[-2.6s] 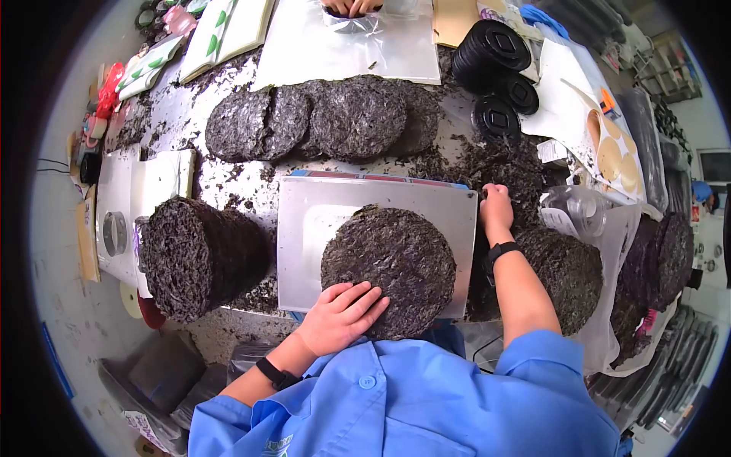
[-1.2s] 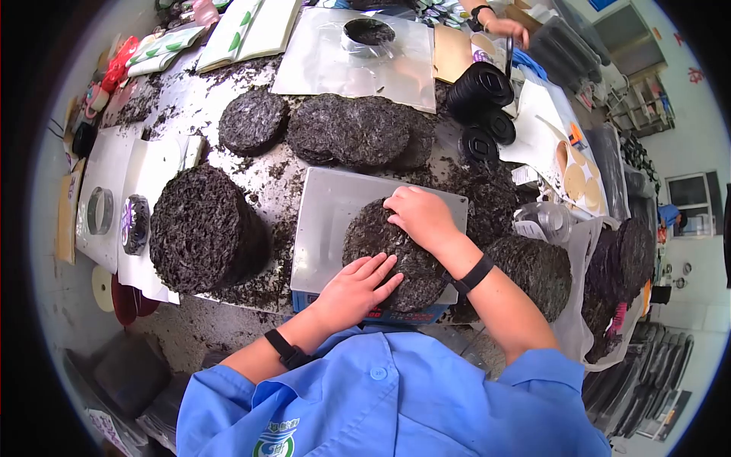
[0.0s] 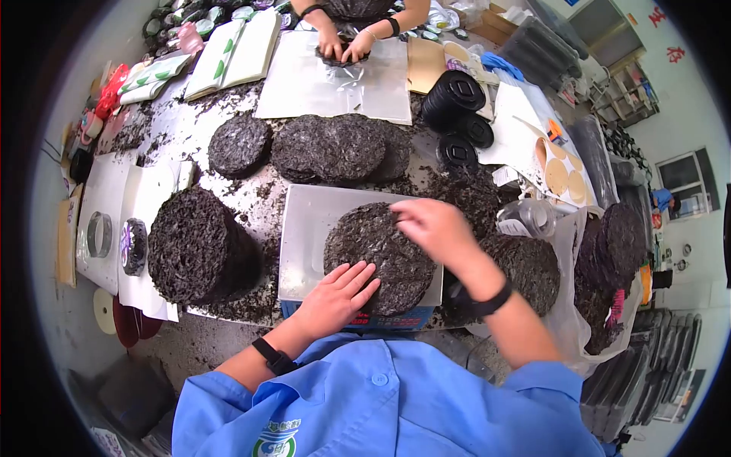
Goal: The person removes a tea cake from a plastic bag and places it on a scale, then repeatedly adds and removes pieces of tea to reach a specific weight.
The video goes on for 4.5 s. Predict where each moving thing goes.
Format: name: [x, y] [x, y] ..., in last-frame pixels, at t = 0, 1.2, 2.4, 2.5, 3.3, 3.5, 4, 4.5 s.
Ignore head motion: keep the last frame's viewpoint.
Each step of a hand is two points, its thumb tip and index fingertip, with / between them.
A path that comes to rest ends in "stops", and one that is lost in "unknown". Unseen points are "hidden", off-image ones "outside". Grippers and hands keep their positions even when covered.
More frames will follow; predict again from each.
round dark tea cake: [380, 258] [380, 258] [263, 124] [261, 134] [254, 139] stops
round dark tea cake: [187, 246] [187, 246] [187, 246] [187, 246] [187, 246] [187, 246] [170, 227] [261, 220]
left hand: [356, 308]/[376, 279] [353, 315]/[371, 272] [206, 297]/[193, 241] [205, 296]/[192, 241] [206, 296]/[195, 251] [199, 298]/[193, 250] [161, 276]/[168, 236] [228, 268]/[253, 239]
right hand: [404, 223]/[399, 210] [574, 220]/[578, 216] [284, 122]/[289, 117] [280, 129]/[292, 125] [511, 286]/[551, 253] [507, 303]/[531, 280] [512, 298]/[531, 276] [514, 297]/[538, 279]

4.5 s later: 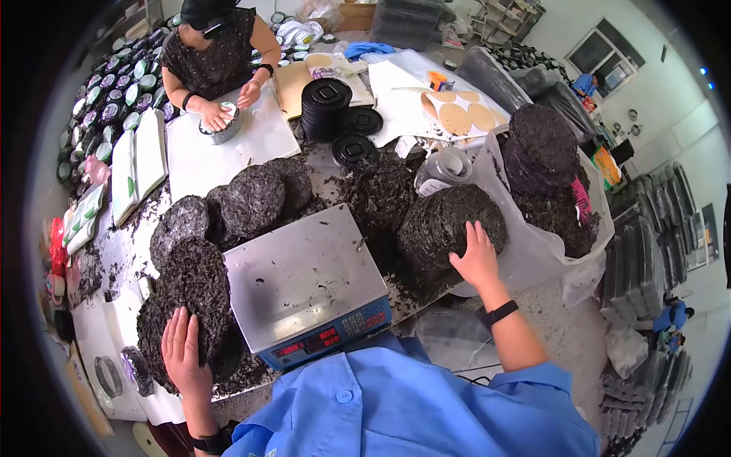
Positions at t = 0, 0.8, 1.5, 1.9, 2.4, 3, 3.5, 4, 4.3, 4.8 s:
round dark tea cake: [193, 297] [209, 298] [234, 295] [300, 280] [300, 280] [300, 280] [300, 280] [300, 280] [309, 277] [246, 244]
thin dark tea disc: [461, 225] [520, 208] [311, 270] hidden hidden hidden hidden hidden hidden hidden
thin dark tea disc: hidden [451, 195] [443, 213] [443, 208] [469, 184] [313, 281] [325, 279] [368, 227] [392, 225] [349, 233]
left hand: [188, 344]/[191, 313] [207, 341]/[205, 317] [200, 321]/[197, 301] [234, 321]/[217, 305] [234, 314]/[221, 293] [231, 304]/[217, 279] [339, 285]/[336, 250] [282, 300]/[252, 260] [280, 294]/[255, 266] [214, 279]/[210, 271]
right hand: [455, 250]/[471, 221] [530, 222]/[536, 212] [319, 330]/[310, 297] [428, 222]/[455, 185] [480, 193]/[487, 185] [403, 252]/[406, 240] [357, 265]/[364, 254] [402, 233]/[393, 227] [399, 239]/[387, 234] [369, 257]/[360, 248]

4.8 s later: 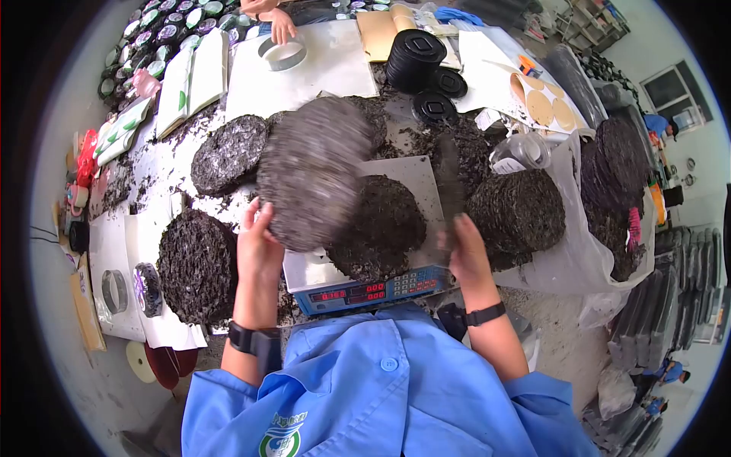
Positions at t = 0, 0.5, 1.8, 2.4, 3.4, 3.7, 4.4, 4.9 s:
round dark tea cake: [315, 173] [377, 224] [228, 141] stops
round dark tea cake: [198, 266] [198, 266] [256, 233] [353, 217] [328, 203] [343, 212] [337, 178] [271, 164]
thin dark tea disc: [525, 210] [525, 210] [525, 210] [525, 210] [456, 179] [455, 186] [384, 216] [384, 216]
thin dark tea disc: hidden hidden hidden hidden [534, 209] [534, 209] [534, 209] [491, 190]
left hand: [271, 202]/[266, 193] [334, 236]/[309, 209] [240, 288]/[250, 269] [305, 260]/[281, 228] [305, 254]/[316, 226] [304, 247]/[310, 228] [300, 223]/[304, 211] [245, 224]/[241, 210]
right hand: [454, 217]/[445, 205] [405, 231]/[409, 215] [521, 252]/[541, 225] [533, 244]/[540, 221] [483, 211]/[476, 195] [487, 216]/[480, 201] [521, 237]/[532, 213] [521, 211]/[523, 201]

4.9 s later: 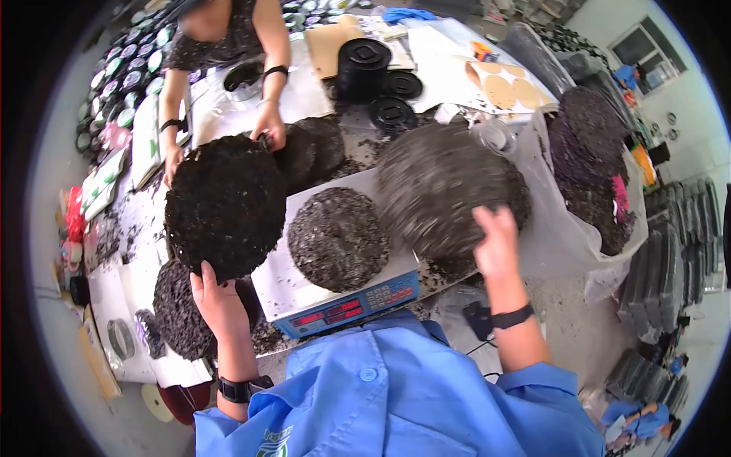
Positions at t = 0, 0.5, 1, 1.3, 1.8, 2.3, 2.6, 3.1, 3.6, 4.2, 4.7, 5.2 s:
round dark tea cake: [226, 207] [330, 239] [326, 243] [330, 249] [361, 90] [349, 123] [347, 140] stops
round dark tea cake: [283, 156] [283, 156] [283, 156] [283, 156] [283, 156] [267, 165] [254, 174] stops
round dark tea cake: [185, 308] [185, 308] [185, 308] [185, 308] [185, 308] [185, 308] [185, 308] [185, 308] [187, 305] [294, 253] [312, 257] [291, 236]
left hand: [211, 268]/[207, 255] [323, 306]/[322, 269] [263, 250]/[248, 232] [298, 265]/[276, 242] [269, 172]/[258, 139] [270, 201]/[267, 176] [262, 206]/[256, 183] [174, 252]/[137, 202] [207, 343]/[180, 307] [298, 305]/[305, 275] [315, 302]/[326, 276] [261, 278]/[264, 250]
right hand: [476, 209]/[479, 197] [428, 236]/[429, 220] [418, 181]/[423, 172] [364, 239]/[366, 223] [386, 92]/[392, 81] [367, 124]/[372, 118] [364, 141]/[375, 140] [379, 116]/[383, 110] [356, 232]/[343, 202] [326, 231]/[328, 232] [418, 188]/[406, 187] [484, 224]/[501, 184]

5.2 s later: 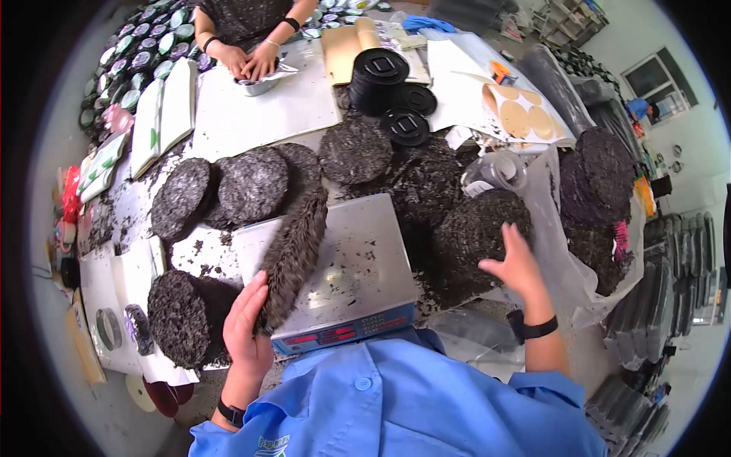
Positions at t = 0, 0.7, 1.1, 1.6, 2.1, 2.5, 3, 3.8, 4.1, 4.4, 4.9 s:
round dark tea cake: [291, 263] [307, 294] [330, 316] [273, 288] [293, 281] [272, 294] [204, 287] [266, 258] [209, 272] [184, 280] [293, 289]
thin dark tea disc: [491, 232] [491, 232] [491, 232] [491, 232] [499, 226] [499, 228] [399, 236] [334, 265] [334, 265] [334, 265] hidden
thin dark tea disc: hidden hidden hidden hidden hidden hidden [494, 245] [490, 229] [500, 201] [443, 214] hidden
left hand: [260, 312]/[264, 287] [259, 327]/[256, 296] [283, 336]/[283, 302] [235, 321]/[230, 297] [247, 312]/[244, 284] [232, 327]/[227, 300] [175, 320]/[174, 300] [215, 292]/[217, 273] [177, 310]/[179, 295] [166, 317]/[174, 298] [256, 281]/[249, 254]
right hand: [486, 264]/[508, 224] [492, 268]/[502, 236] [382, 268]/[379, 249] [487, 253]/[517, 210] [485, 257]/[501, 230] [485, 255]/[495, 225] [435, 255]/[442, 235] [474, 260]/[485, 227] [513, 243]/[519, 221] [479, 241]/[487, 223] [364, 262]/[373, 220]

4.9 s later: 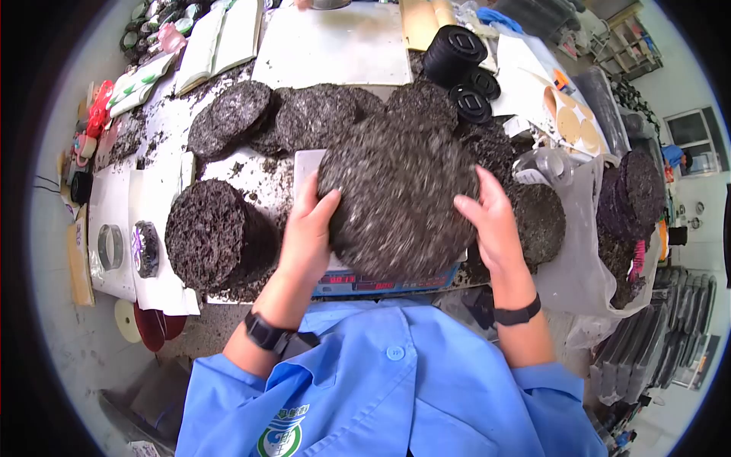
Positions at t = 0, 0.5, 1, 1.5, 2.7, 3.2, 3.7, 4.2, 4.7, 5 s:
round dark tea cake: [397, 197] [404, 202] [403, 202] [384, 193] [415, 93] [424, 99] [431, 105] [439, 110] stops
round dark tea cake: [206, 234] [206, 234] [206, 234] [206, 234] [206, 234] [240, 232] [289, 228] [355, 225] [349, 223] [370, 223]
left hand: [334, 191]/[326, 166] [321, 164]/[306, 117] [383, 266]/[400, 212] [372, 244]/[358, 189] [224, 276]/[213, 234] unknown
right hand: [457, 195]/[466, 161] [522, 196]/[529, 176] [464, 204]/[460, 195] [429, 211]/[433, 190] [434, 104]/[434, 107] unknown

